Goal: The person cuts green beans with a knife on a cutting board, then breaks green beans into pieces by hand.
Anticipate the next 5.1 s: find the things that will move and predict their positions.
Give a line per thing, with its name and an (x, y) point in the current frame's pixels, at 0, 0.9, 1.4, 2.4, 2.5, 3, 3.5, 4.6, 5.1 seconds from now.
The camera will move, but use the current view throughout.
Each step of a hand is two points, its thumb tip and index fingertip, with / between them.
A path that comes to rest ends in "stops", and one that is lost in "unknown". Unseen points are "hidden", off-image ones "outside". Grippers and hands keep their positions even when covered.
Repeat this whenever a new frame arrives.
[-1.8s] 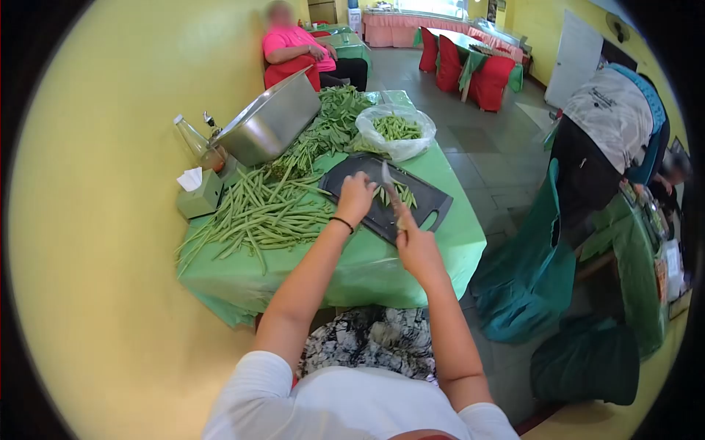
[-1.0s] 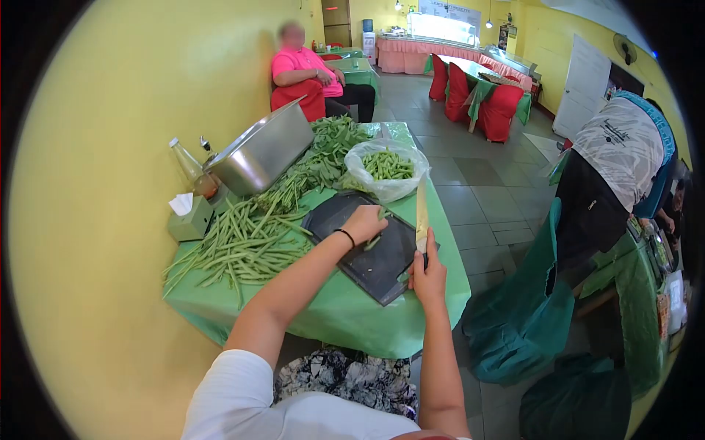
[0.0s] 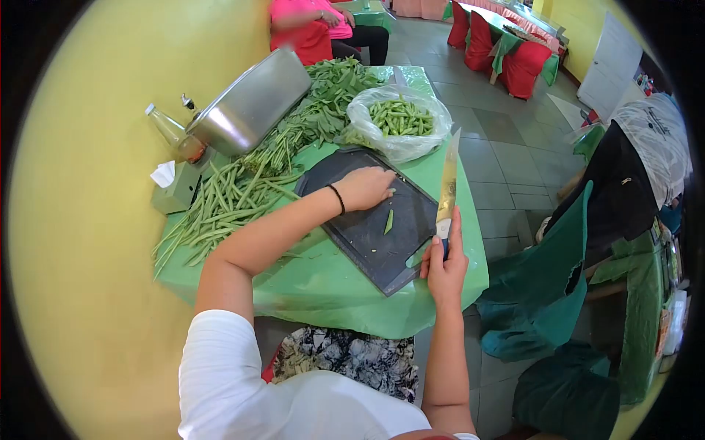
blue-handled kitchen knife: (447, 198) (460, 150) (438, 109) (429, 58) (396, 45) (336, 67) (334, 69) (399, 96) (395, 219)
left hand: (391, 195)/(382, 184) (370, 86)/(350, 88) (366, 102)/(362, 107) (346, 60)/(344, 65) (352, 49)/(364, 58) (343, 53)/(351, 54) (338, 52)/(343, 52) (394, 81)/(398, 84) (320, 120)/(322, 110)
right hand: (438, 242)/(455, 210) (447, 195)/(452, 191) (434, 119)/(444, 115) (436, 88)/(443, 82) (405, 78)/(409, 74) (384, 65)/(400, 37) (415, 45)/(409, 37) (395, 121)/(402, 88) (398, 255)/(413, 235)

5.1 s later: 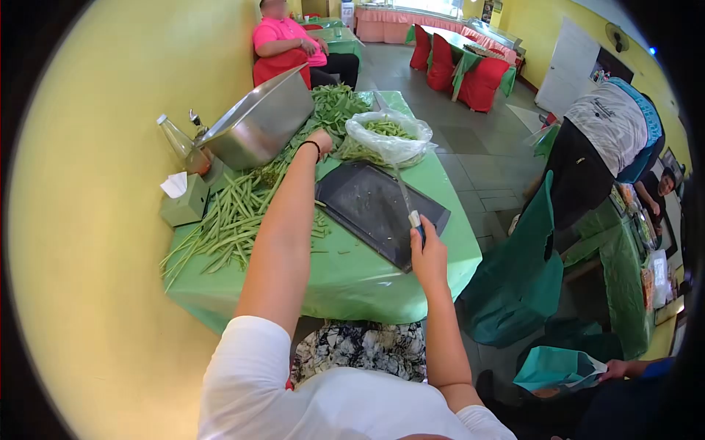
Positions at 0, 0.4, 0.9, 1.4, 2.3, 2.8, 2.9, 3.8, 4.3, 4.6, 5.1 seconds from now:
blue-handled kitchen knife: (409, 206) (412, 221) (408, 209) (417, 193) (398, 197) (395, 195) (395, 194) (391, 207) stops
left hand: (328, 137)/(327, 129) (305, 151)/(305, 151) (296, 151)/(300, 142) (299, 150)/(299, 143) (303, 159)/(303, 143) (303, 156)/(301, 140) (303, 155)/(300, 142) (389, 279)/(413, 283) (374, 270)/(400, 282) (391, 281)/(410, 299) (400, 347)/(421, 338)
right hand: (415, 232)/(423, 218) (419, 252)/(429, 238) (418, 239)/(427, 225) (417, 215)/(425, 205) (405, 219)/(410, 207) (407, 221)/(411, 209) (407, 222)/(412, 209) (382, 302)/(375, 315) (373, 292)/(375, 312) (393, 295)/(389, 319) (354, 370)/(351, 318)

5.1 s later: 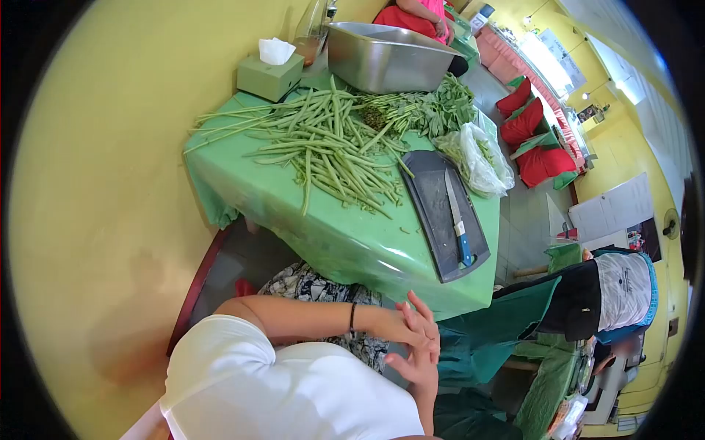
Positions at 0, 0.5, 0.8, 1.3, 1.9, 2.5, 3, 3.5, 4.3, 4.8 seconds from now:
green bean: (401, 163) (401, 163) (401, 163) (401, 163) (401, 163) (401, 163) (404, 166) (408, 152) (446, 213) (447, 208)
left hand: (424, 349)/(439, 349) (428, 378)/(436, 370) (401, 380)/(414, 372) (384, 334)/(392, 321) (404, 279)/(413, 269) (405, 151)/(407, 149) (402, 159)/(403, 155) (404, 159)/(408, 153) (440, 218)/(438, 211) (441, 225)/(439, 217)
right hand: (378, 352)/(406, 303) (394, 367)/(405, 328) (517, 395)/(532, 363) (465, 358)/(462, 344) (475, 325)/(484, 303) (463, 245)/(483, 224) (462, 253)/(475, 226) (461, 256)/(469, 232) (457, 253)/(472, 226) (443, 248)/(456, 221)

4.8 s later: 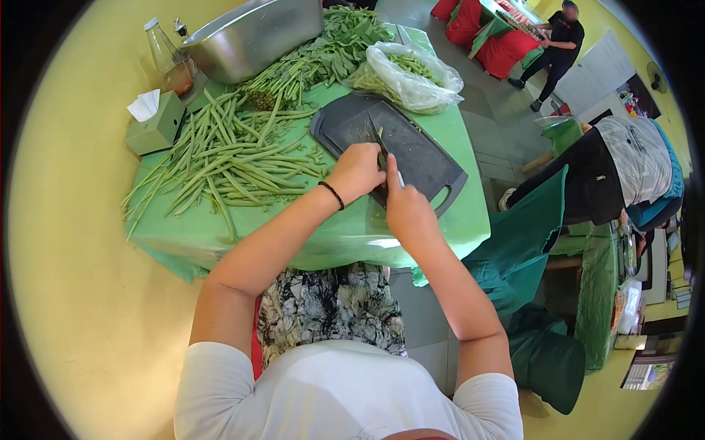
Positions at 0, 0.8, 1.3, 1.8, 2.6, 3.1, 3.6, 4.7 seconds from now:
blue-handled kitchen knife: (386, 154) (391, 180) (385, 190) (403, 180) (386, 177) (378, 174) (390, 166) (376, 170)
green bean: (381, 152) (381, 165) (381, 167) (352, 112) (373, 173) (369, 178) (367, 156) (372, 183)
left hand: (381, 175)/(376, 167) (373, 185)/(372, 178) (371, 184)/(371, 179) (346, 123)/(339, 119) (365, 191)/(369, 177) (361, 192)/(366, 178) (363, 170)/(363, 161) (364, 197)/(365, 187)
right hand: (394, 200)/(396, 162) (407, 239)/(406, 194) (391, 240)/(390, 192) (411, 237)/(412, 192) (395, 236)/(401, 191) (375, 230)/(384, 186) (386, 216)/(397, 174) (381, 233)/(388, 190)

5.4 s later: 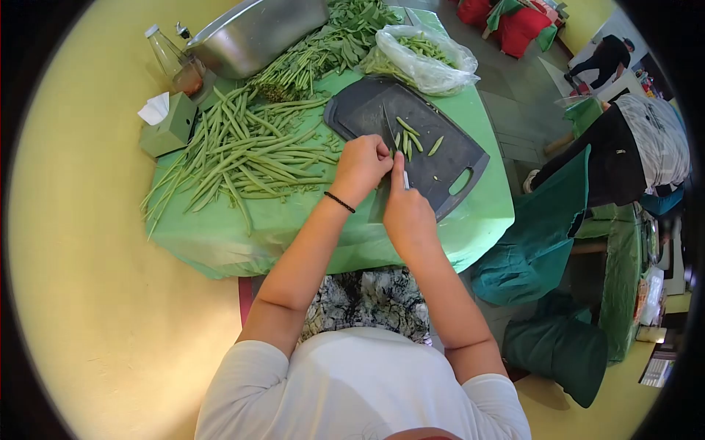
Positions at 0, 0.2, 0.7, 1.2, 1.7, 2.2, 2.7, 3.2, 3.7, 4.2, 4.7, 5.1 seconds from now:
blue-handled kitchen knife: (395, 148) (397, 151) (414, 160) (401, 159) (405, 143) (411, 129) (426, 120) (456, 152) (412, 155) (401, 140) (404, 146) (402, 160)
green bean: (390, 157) (391, 154) (399, 124) hidden hidden hidden hidden hidden hidden hidden hidden hidden
green bean: hidden hidden hidden (307, 104) (304, 102) (360, 91) (369, 81) (415, 107) (394, 145) (392, 153) (394, 164) (390, 155)
curved green bean: hidden hidden hidden hidden (299, 108) (341, 124) (353, 111) stops
left hand: (385, 160)/(382, 161) (383, 159)/(380, 160) (390, 126)/(386, 126) (276, 111)/(275, 105) (287, 111)/(283, 111) (359, 99)/(350, 110) (364, 73)/(359, 74) (407, 109)/(399, 106) (385, 156)/(383, 148) (385, 175)/(384, 165) (386, 186)/(387, 176) (383, 167)/(383, 163)
right hand: (399, 207)/(405, 164) (399, 209)/(404, 163) (413, 218)/(420, 173) (414, 205)/(414, 165) (417, 179)/(418, 145) (420, 169)/(419, 135) (435, 169)/(437, 133) (465, 197)/(472, 159) (422, 207)/(424, 167) (402, 192)/(412, 150) (408, 206)/(418, 165) (407, 217)/(412, 172)

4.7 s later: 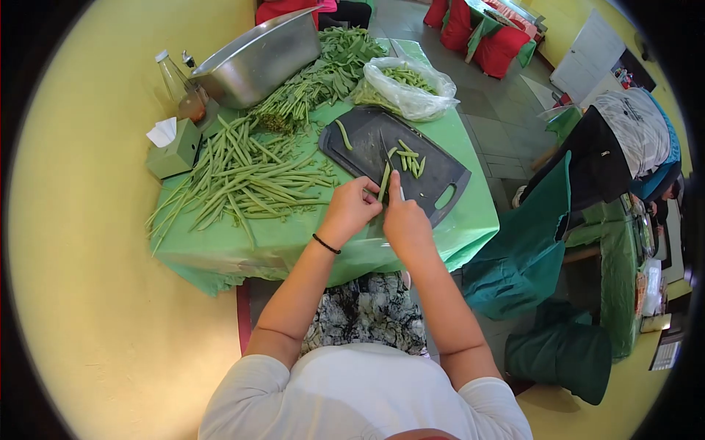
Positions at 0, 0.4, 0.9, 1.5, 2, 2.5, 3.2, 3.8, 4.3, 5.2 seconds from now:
blue-handled kitchen knife: (391, 167) (389, 179) (385, 180) (392, 178) (393, 180) (449, 180) (610, 387) outside outside (368, 261)
left hand: (377, 203)/(377, 195) (373, 187)/(373, 184) (372, 190)/(370, 187) (377, 172)/(375, 171) (369, 171)/(367, 170) (403, 162)/(407, 161) (249, 270)/(251, 264) (345, 276)/(348, 266) (346, 261)/(346, 254) (358, 257)/(361, 253)
right hand: (398, 221)/(404, 183) (397, 230)/(399, 190) (384, 230)/(392, 190) (398, 228)/(405, 188) (392, 225)/(399, 186) (439, 230)/(458, 195) (612, 385)/(630, 358) unknown

